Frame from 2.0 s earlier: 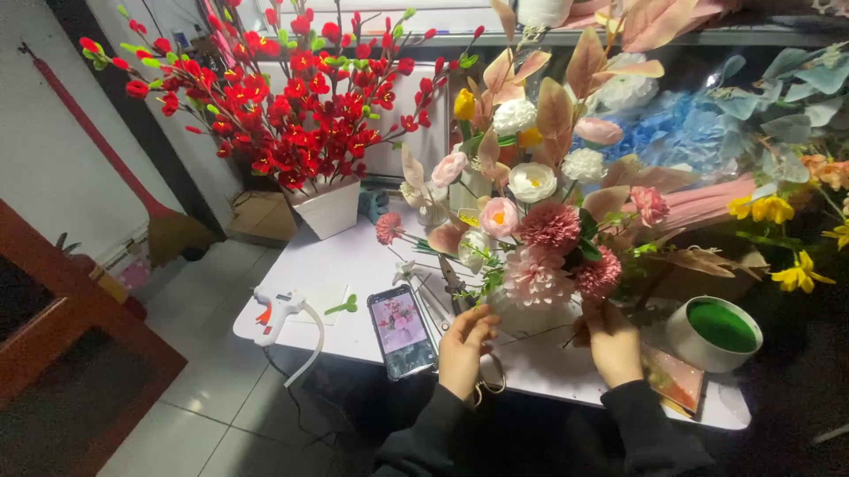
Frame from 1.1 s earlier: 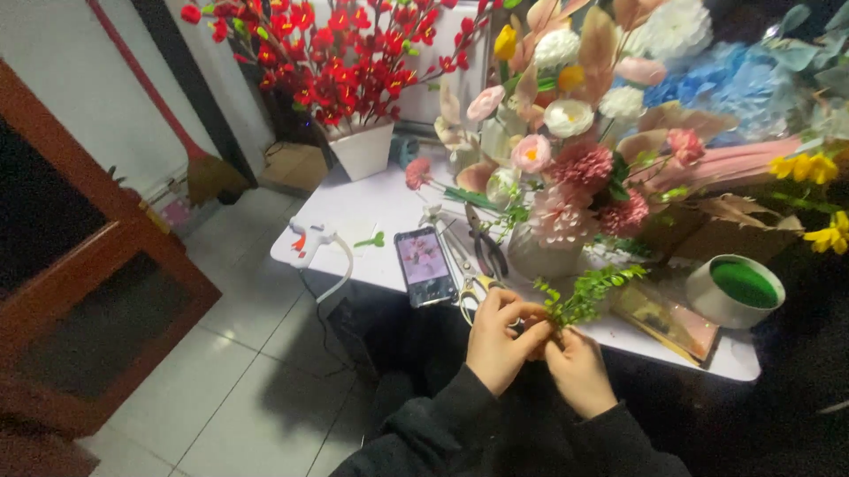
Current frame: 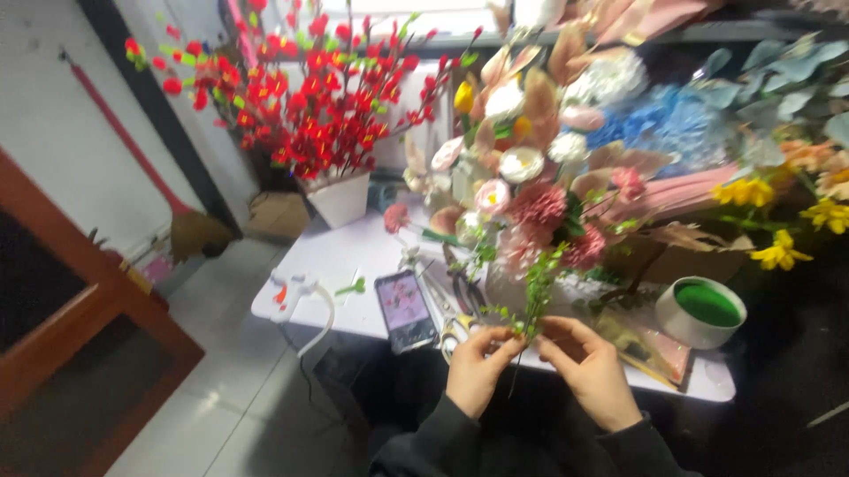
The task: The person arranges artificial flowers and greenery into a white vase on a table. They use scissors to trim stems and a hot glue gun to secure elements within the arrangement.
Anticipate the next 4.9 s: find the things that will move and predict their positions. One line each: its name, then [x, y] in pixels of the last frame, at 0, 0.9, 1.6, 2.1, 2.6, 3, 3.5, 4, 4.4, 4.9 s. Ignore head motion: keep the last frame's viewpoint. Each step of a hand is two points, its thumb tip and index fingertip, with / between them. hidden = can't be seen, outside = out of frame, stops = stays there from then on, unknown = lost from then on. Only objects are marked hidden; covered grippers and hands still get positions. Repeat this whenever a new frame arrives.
green leafy sprig: [536, 294] [519, 289] [538, 307] [399, 286] [430, 287] [394, 268] [455, 295] [469, 289] [437, 295] [446, 312]
left hand: [520, 342]/[521, 337] [508, 335]/[506, 334] [517, 355]/[518, 349] [446, 310]/[444, 307] [430, 314]/[429, 305] [400, 300]/[399, 301] [481, 322]/[476, 324] [490, 321]/[480, 321] [484, 296]/[471, 293] [474, 311]/[463, 312]
right hand: [537, 344]/[539, 324] [599, 168]/[607, 124] [518, 354]/[517, 338] [525, 337]/[520, 326] [505, 342]/[500, 335] [510, 340]/[500, 337] [496, 341]/[489, 334] [498, 344]/[496, 335] [548, 318]/[548, 307] [551, 309]/[553, 301]

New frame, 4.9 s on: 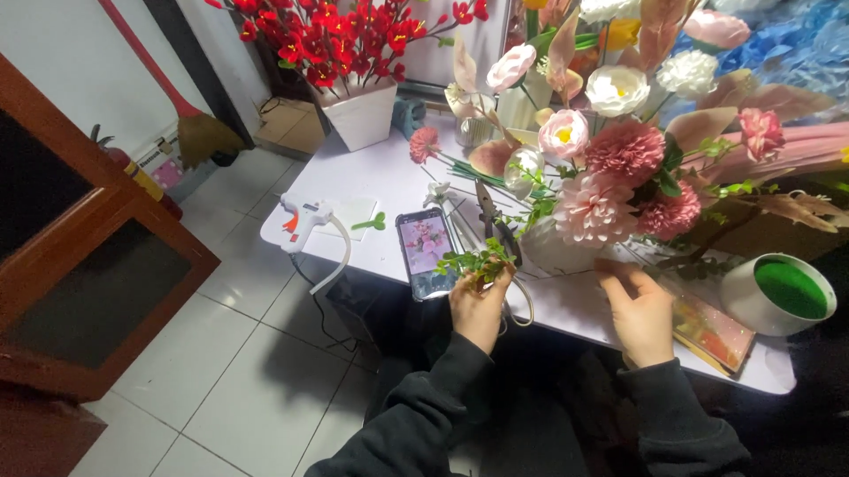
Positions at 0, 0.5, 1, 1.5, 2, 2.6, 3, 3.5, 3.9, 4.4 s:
green leafy sprig: [478, 264] [529, 256] [606, 219] [701, 200] [729, 216] [747, 275] [757, 272] [738, 281] outside [604, 83]
left hand: [512, 267]/[498, 265] [553, 291]/[543, 274] [570, 296]/[576, 292] [540, 287]/[555, 292] [573, 280]/[573, 271] [574, 276]/[583, 275] [599, 271]/[590, 245] [574, 269]/[581, 268] [501, 229]/[500, 226] [526, 224]/[529, 206]
right hand: [602, 273]/[606, 264] [554, 290]/[561, 256] [580, 268]/[586, 249] [668, 223]/[678, 212] [677, 228]/[688, 226] [703, 268]/[711, 292] [720, 263]/[732, 280] [670, 273]/[676, 276] outside [602, 114]/[605, 93]

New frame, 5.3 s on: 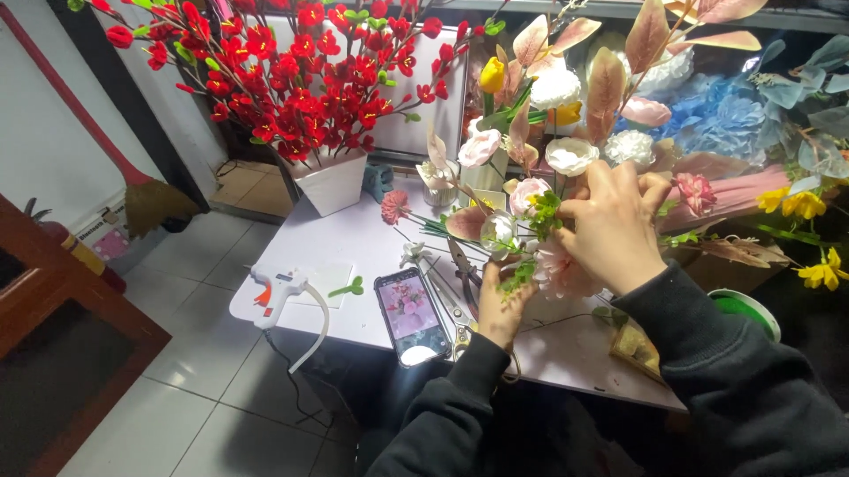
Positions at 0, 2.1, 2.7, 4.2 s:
green leafy sprig: [547, 215] [549, 219] [554, 230] [535, 229]
left hand: [540, 280]/[528, 257] [508, 260]/[535, 235] [565, 271]/[556, 257] [542, 291]/[534, 271]
right hand: [559, 230]/[570, 218] [566, 220]/[577, 220] [571, 238]/[575, 231] [534, 236]/[535, 225]

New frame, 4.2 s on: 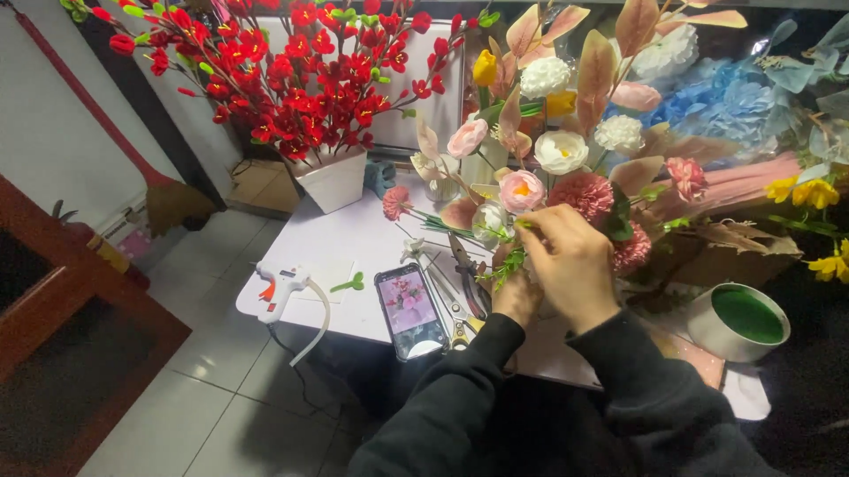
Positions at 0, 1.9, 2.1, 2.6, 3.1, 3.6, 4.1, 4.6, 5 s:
green leafy sprig: hidden hidden hidden hidden hidden hidden [701, 392] [608, 352] [552, 328]
left hand: [544, 285]/[536, 265] [530, 301]/[499, 269] [492, 320]/[482, 301] [432, 286]/[430, 275] [484, 219]/[469, 214] [487, 265]/[480, 268] [585, 367]/[595, 329] [535, 413]/[541, 412] [503, 420]/[503, 415]
right hand: [523, 229]/[523, 218] [640, 294]/[628, 279] [601, 327]/[592, 311] [567, 334]/[566, 322] [594, 314]/[595, 304] [622, 277]/[629, 279] [727, 388]/[704, 374] [580, 421]/[563, 387] [524, 389]/[517, 386]

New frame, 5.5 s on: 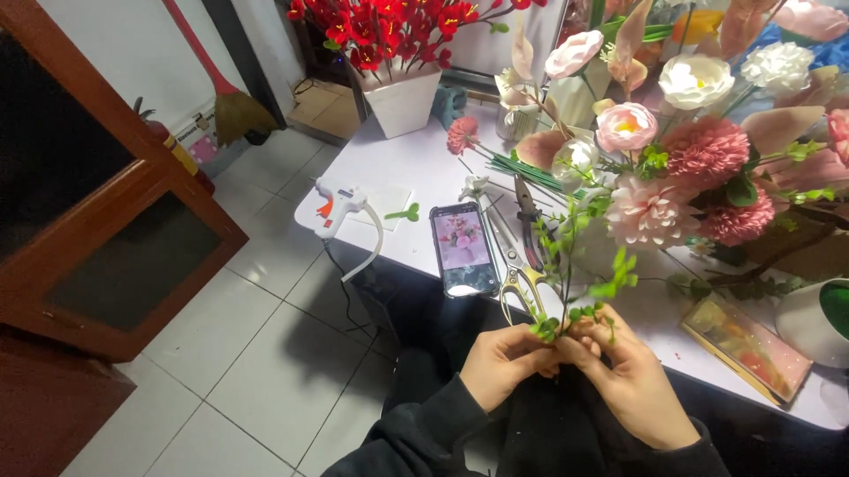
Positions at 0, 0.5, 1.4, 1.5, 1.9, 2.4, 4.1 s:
green leafy sprig: [573, 276] [472, 188] [563, 108] [563, 108] [590, 100] [583, 100] [580, 102]
left hand: [557, 353]/[561, 343] [516, 231]/[510, 230] [541, 129]/[581, 122] [540, 130]/[584, 122] [578, 117]/[593, 113] [579, 122]/[592, 108] [566, 129]/[574, 126]
right hand: [567, 344]/[558, 344] [596, 325]/[580, 313] [636, 241]/[669, 232] [635, 238]/[668, 229] [634, 229]/[669, 224] [628, 227]/[663, 219] [626, 222]/[664, 211]

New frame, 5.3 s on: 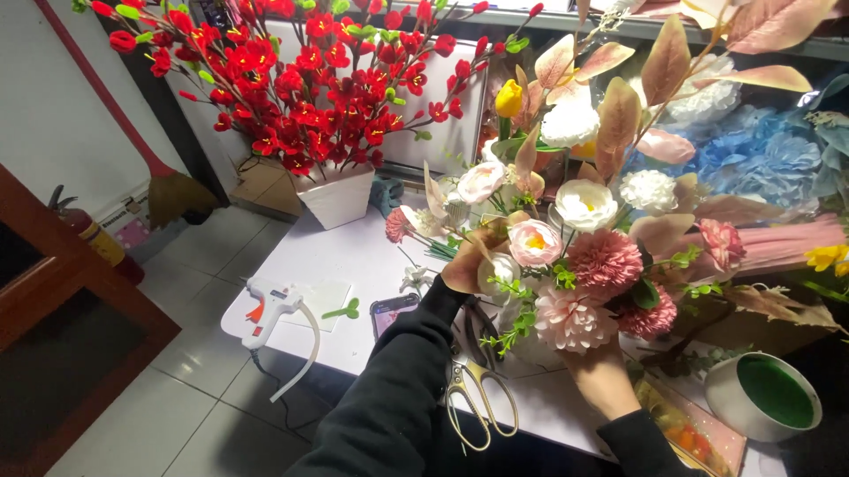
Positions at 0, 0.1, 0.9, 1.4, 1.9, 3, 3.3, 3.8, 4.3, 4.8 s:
green leafy sprig: [504, 205] [501, 209] [503, 215] [489, 218] [467, 241] [468, 234] [468, 241] [474, 239] [474, 239] hidden
left hand: [503, 216]/[514, 229] [510, 214]/[517, 224] [519, 209]/[530, 220] [512, 218]/[521, 221] [525, 222]/[529, 217] [477, 253]/[473, 245] [496, 267]/[494, 261] [489, 255]/[496, 253] [475, 244]/[481, 234] [521, 327]/[509, 303]
right hand: [552, 325]/[589, 305] [551, 325]/[589, 305] [551, 320]/[590, 300] [547, 319]/[585, 298] [547, 322]/[585, 300] [537, 317]/[578, 292] [539, 316]/[579, 291] [534, 317]/[576, 290] [536, 318]/[579, 291] [533, 335]/[579, 307]

